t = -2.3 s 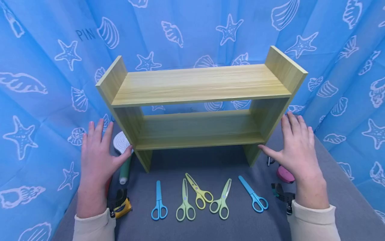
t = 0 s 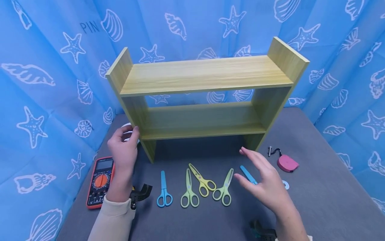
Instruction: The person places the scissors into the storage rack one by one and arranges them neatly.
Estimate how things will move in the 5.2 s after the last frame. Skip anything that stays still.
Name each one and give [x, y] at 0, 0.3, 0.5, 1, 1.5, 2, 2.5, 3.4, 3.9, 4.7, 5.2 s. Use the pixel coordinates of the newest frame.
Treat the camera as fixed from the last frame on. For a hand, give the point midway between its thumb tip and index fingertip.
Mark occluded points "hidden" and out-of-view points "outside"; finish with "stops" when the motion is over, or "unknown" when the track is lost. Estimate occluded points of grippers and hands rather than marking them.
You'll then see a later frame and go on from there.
blue scissors: [250, 178] [250, 178] [250, 178] [250, 178] [255, 183] [255, 183] [261, 173] [276, 126] [257, 82] [181, 52] [141, 66]
right hand: [242, 162] [243, 170] [245, 174] [262, 178] [267, 189] [267, 190] [272, 183] [289, 139] [271, 97] [199, 61] [161, 71]

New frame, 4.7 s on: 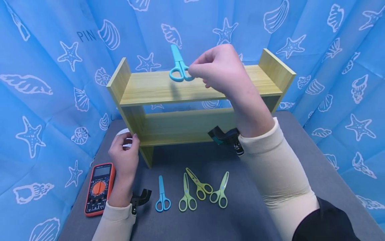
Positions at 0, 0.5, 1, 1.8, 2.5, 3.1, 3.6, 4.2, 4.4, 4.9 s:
blue scissors: [180, 64] [141, 76] [132, 88] stops
right hand: [196, 72] [161, 81] [149, 89] [176, 94] [219, 134] [230, 164] [227, 185] [232, 199] [232, 201] [237, 198]

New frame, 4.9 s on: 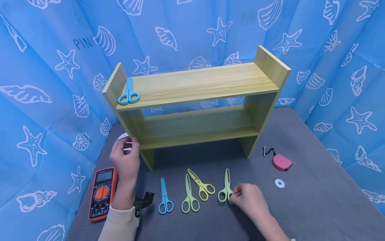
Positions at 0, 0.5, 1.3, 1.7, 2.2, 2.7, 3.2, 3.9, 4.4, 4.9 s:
light green scissors: [227, 187] [237, 179] [251, 149] [252, 125] [228, 86] [184, 67] [155, 75] [151, 87] stops
right hand: [239, 197] [250, 189] [265, 161] [267, 135] [244, 96] [198, 76] [168, 83] [165, 89] [177, 83] [204, 105]

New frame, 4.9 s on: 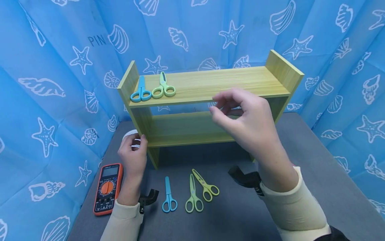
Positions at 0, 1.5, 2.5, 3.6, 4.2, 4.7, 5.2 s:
yellow scissors: [206, 185] [206, 185] [206, 186] [224, 175] [234, 152] [238, 120] [217, 78]
right hand: [217, 105] [222, 180] [218, 188] [238, 181] [249, 159] [254, 128] [232, 85]

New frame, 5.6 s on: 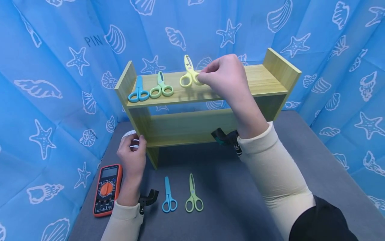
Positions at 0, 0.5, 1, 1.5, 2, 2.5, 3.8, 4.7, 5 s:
yellow scissors: [191, 72] [184, 82] stops
light green scissors: [193, 195] [193, 195] [193, 195] [193, 195] [193, 195] [193, 195] [193, 195] [195, 195] [201, 189]
right hand: [206, 78] [199, 87] [204, 80] [219, 95] [219, 127] [215, 153] [204, 197] [207, 202] [213, 196]

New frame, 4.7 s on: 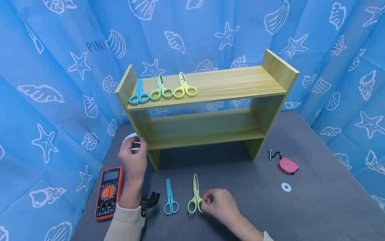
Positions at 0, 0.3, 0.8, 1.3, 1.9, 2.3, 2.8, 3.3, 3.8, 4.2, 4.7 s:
light green scissors: [196, 196] [202, 190] [210, 174] [221, 150] [229, 101] [220, 75] [209, 79] [207, 84] stops
right hand: [209, 204] [214, 197] [224, 183] [236, 160] [244, 111] [233, 82] [224, 83] [224, 80] [237, 93] [224, 137] [198, 177]

